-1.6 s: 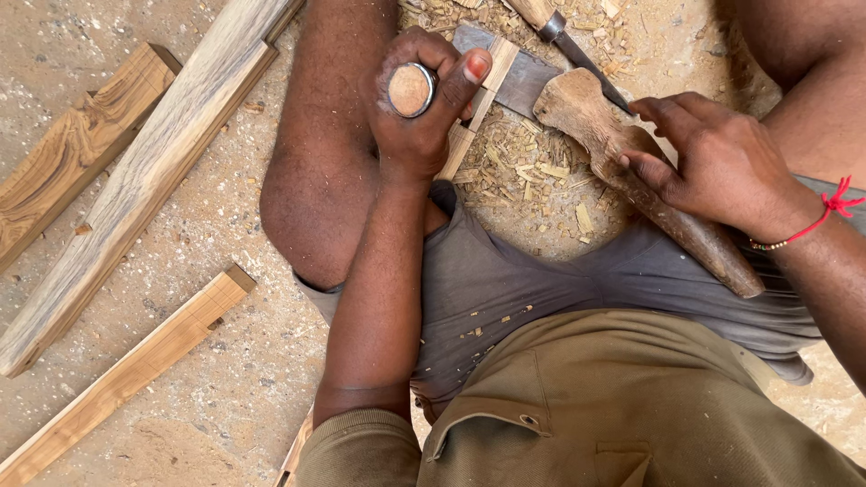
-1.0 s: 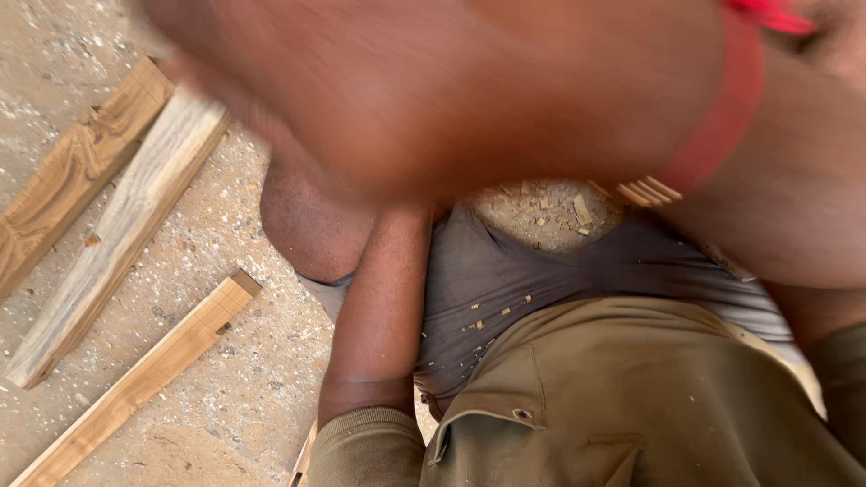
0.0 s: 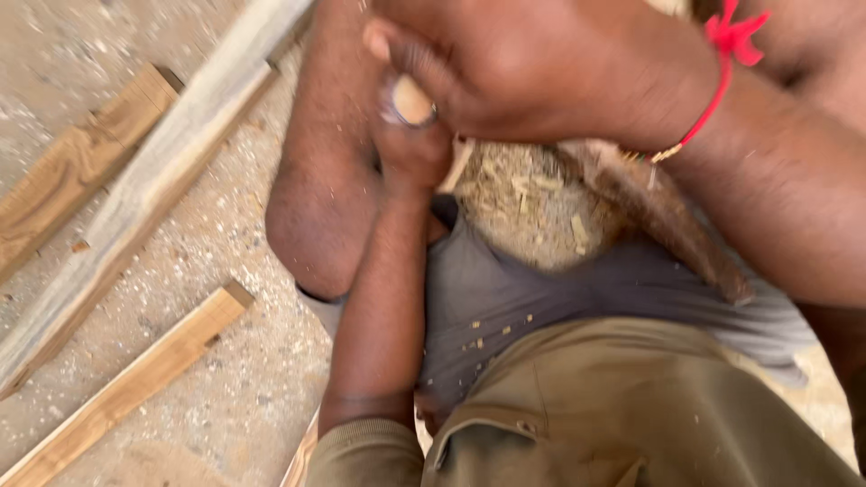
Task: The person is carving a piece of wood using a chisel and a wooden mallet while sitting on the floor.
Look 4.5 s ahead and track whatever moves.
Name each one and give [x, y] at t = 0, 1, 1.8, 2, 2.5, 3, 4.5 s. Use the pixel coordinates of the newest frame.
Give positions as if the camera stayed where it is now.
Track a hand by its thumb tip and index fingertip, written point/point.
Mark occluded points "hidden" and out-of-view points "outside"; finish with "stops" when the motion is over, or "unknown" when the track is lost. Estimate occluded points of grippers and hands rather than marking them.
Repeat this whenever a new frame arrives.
wide chisel with metal-ringed wooden handle: [411, 101] hidden hidden [437, 79] [507, 67] [492, 62] [472, 72]
left hand: [456, 79]/[434, 49] [466, 87]/[445, 60] [513, 98]/[495, 62] [550, 92]/[529, 60] [586, 10]/outside [562, 1]/outside [551, 6]/outside

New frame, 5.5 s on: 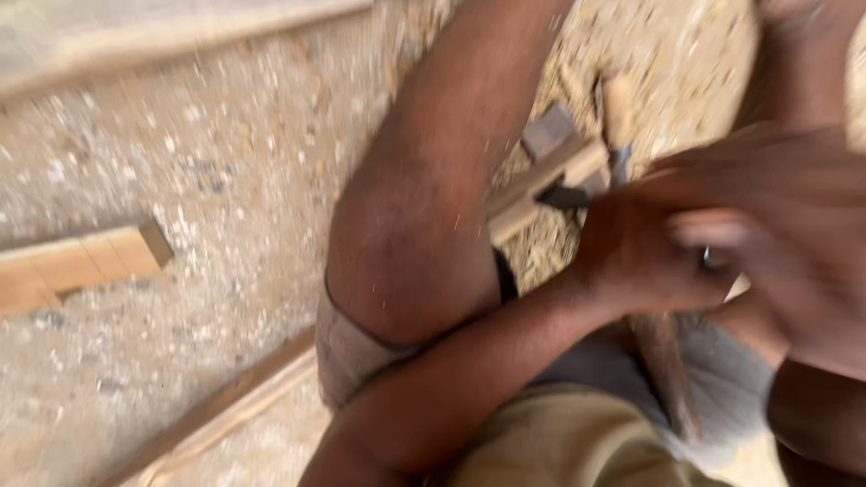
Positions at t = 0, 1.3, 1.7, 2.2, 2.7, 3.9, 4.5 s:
wide chisel with metal-ringed wooden handle: [629, 223] [600, 231] [603, 255] [620, 286] [633, 294] [631, 305] [670, 304]
short notched piece of wood: [534, 193] [534, 193] [534, 193] [503, 189] [486, 165] [479, 167] [479, 146]
left hand: [748, 245]/[730, 196] [676, 287]/[653, 231] [691, 300]/[684, 217] [473, 227]/[470, 226] [447, 217]/[442, 218] [448, 205]/[445, 196] [443, 195]/[442, 186]
right hand: [605, 222]/[598, 190] [605, 244]/[604, 232] [619, 234]/[612, 222] [621, 305]/[618, 296] [614, 331]/[616, 316] [621, 330]/[621, 312] [655, 333]/[661, 329]

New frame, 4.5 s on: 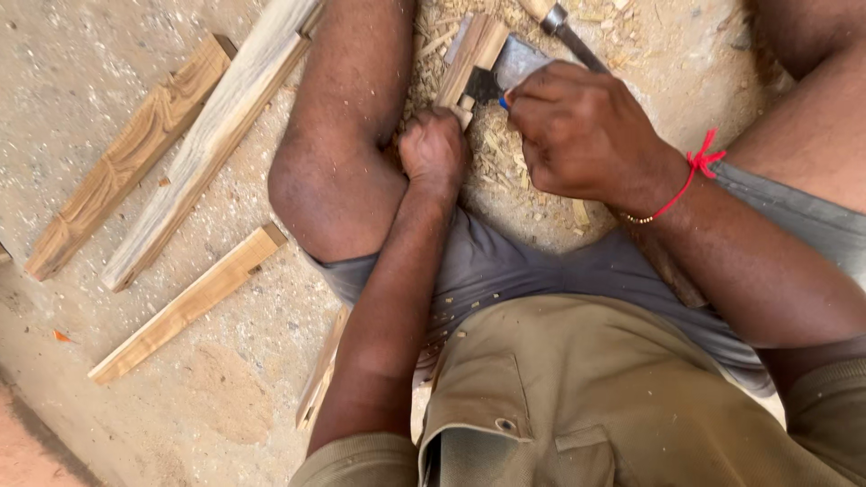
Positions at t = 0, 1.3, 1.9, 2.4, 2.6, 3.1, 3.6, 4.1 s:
wide chisel with metal-ringed wooden handle: [521, 104] [448, 103] [462, 81] [468, 127] [473, 106] hidden hidden hidden
short notched piece of wood: [460, 81] [469, 108] stops
left hand: [447, 136]/[441, 129] [537, 106]/[519, 88] [524, 109]/[500, 76] [510, 106]/[511, 75] [522, 141]/[516, 110] [550, 124]/[543, 90] [536, 124]/[536, 95] [520, 113]/[535, 95]
right hand: [537, 139]/[527, 132] [411, 112]/[394, 94] [392, 109]/[385, 97] [427, 128]/[440, 130] [438, 120]/[460, 118] [492, 109]/[510, 103] [495, 126]/[510, 118] [484, 122]/[502, 114]

